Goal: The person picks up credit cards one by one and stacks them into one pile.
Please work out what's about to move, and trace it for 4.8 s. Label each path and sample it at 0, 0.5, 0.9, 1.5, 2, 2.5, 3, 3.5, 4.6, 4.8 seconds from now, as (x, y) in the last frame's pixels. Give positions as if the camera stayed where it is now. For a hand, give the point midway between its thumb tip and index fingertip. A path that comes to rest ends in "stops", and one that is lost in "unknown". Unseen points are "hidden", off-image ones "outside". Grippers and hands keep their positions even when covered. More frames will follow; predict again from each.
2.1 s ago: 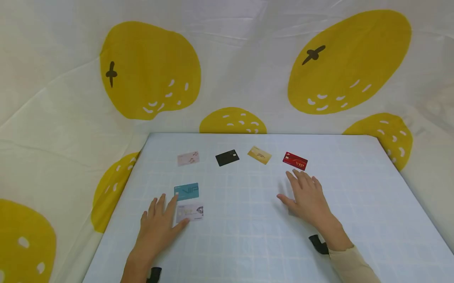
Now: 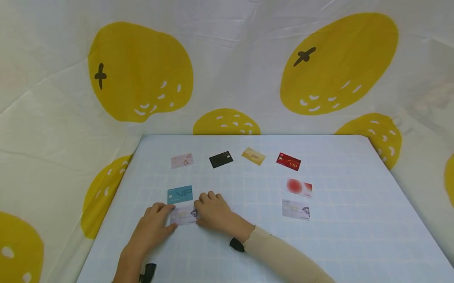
pale lavender patterned card: (184, 215) (184, 215) (184, 215) (183, 215) (184, 212) (193, 207) (210, 198) (226, 192) (240, 176) (240, 175)
left hand: (173, 218) (173, 219) (173, 219) (169, 215) (169, 211) (180, 206) (198, 197) (216, 189) (230, 172) (230, 172)
right hand: (195, 217) (194, 216) (194, 215) (194, 211) (195, 208) (205, 201) (222, 194) (239, 188) (253, 172) (252, 171)

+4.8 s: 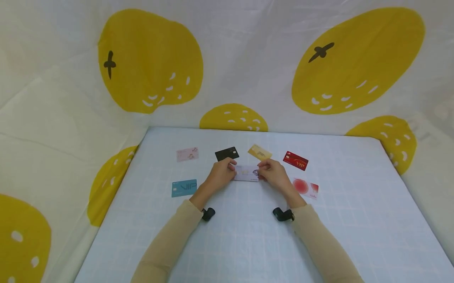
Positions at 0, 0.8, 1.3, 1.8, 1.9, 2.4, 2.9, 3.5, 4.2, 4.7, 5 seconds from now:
left hand: (236, 169) (237, 168) (236, 167) (232, 169) (231, 170) (215, 173) (192, 175) (172, 179) (173, 189) stops
right hand: (258, 169) (258, 169) (256, 169) (253, 171) (251, 172) (238, 174) (221, 176) (203, 180) (193, 184) stops

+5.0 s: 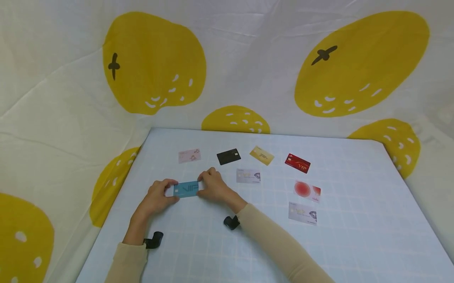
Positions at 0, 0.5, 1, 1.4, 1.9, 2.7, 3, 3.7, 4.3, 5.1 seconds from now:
teal VIP card: (186, 189) (186, 189) (186, 189) (186, 189) (187, 189) (192, 188) (199, 185) (220, 179) (239, 177) (249, 174)
left hand: (175, 193) (175, 192) (175, 191) (174, 190) (175, 189) (178, 185) (184, 184) (206, 178) (225, 173) (236, 169)
right hand: (196, 188) (195, 188) (195, 187) (196, 187) (198, 186) (203, 183) (209, 180) (232, 175) (252, 171) (260, 168)

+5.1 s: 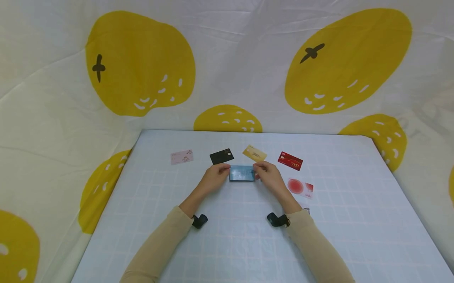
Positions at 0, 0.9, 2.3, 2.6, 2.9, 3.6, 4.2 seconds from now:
left hand: (229, 169) (230, 171) (229, 171) (221, 168) (202, 165) (169, 161) (160, 151)
right hand: (253, 167) (252, 170) (252, 169) (248, 164) (233, 159) (203, 154) (192, 150)

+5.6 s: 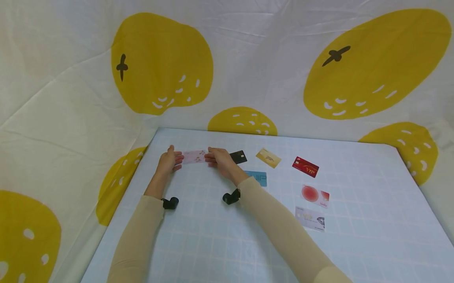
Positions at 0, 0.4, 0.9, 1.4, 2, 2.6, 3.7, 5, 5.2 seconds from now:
pink floral card: (194, 157) (194, 157) (193, 157) (193, 158) (197, 159) (215, 161) (250, 173) (255, 179) (255, 178)
left hand: (174, 150) (175, 151) (177, 153) (177, 153) (181, 153) (199, 155) (237, 168) (244, 172) (244, 172)
right hand: (207, 149) (206, 151) (204, 154) (202, 155) (208, 155) (228, 158) (265, 172) (267, 177) (267, 177)

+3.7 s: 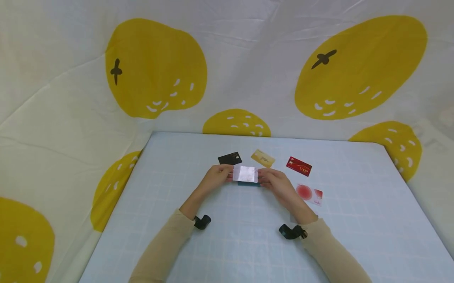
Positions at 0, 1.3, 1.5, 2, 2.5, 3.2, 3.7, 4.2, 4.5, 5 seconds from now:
left hand: (232, 169) (239, 173) (239, 173) (240, 173) (239, 173) (239, 172) (238, 171) (235, 171) (227, 167) (220, 159)
right hand: (259, 172) (262, 177) (262, 177) (262, 177) (262, 177) (261, 176) (262, 174) (263, 173) (258, 165) (242, 151)

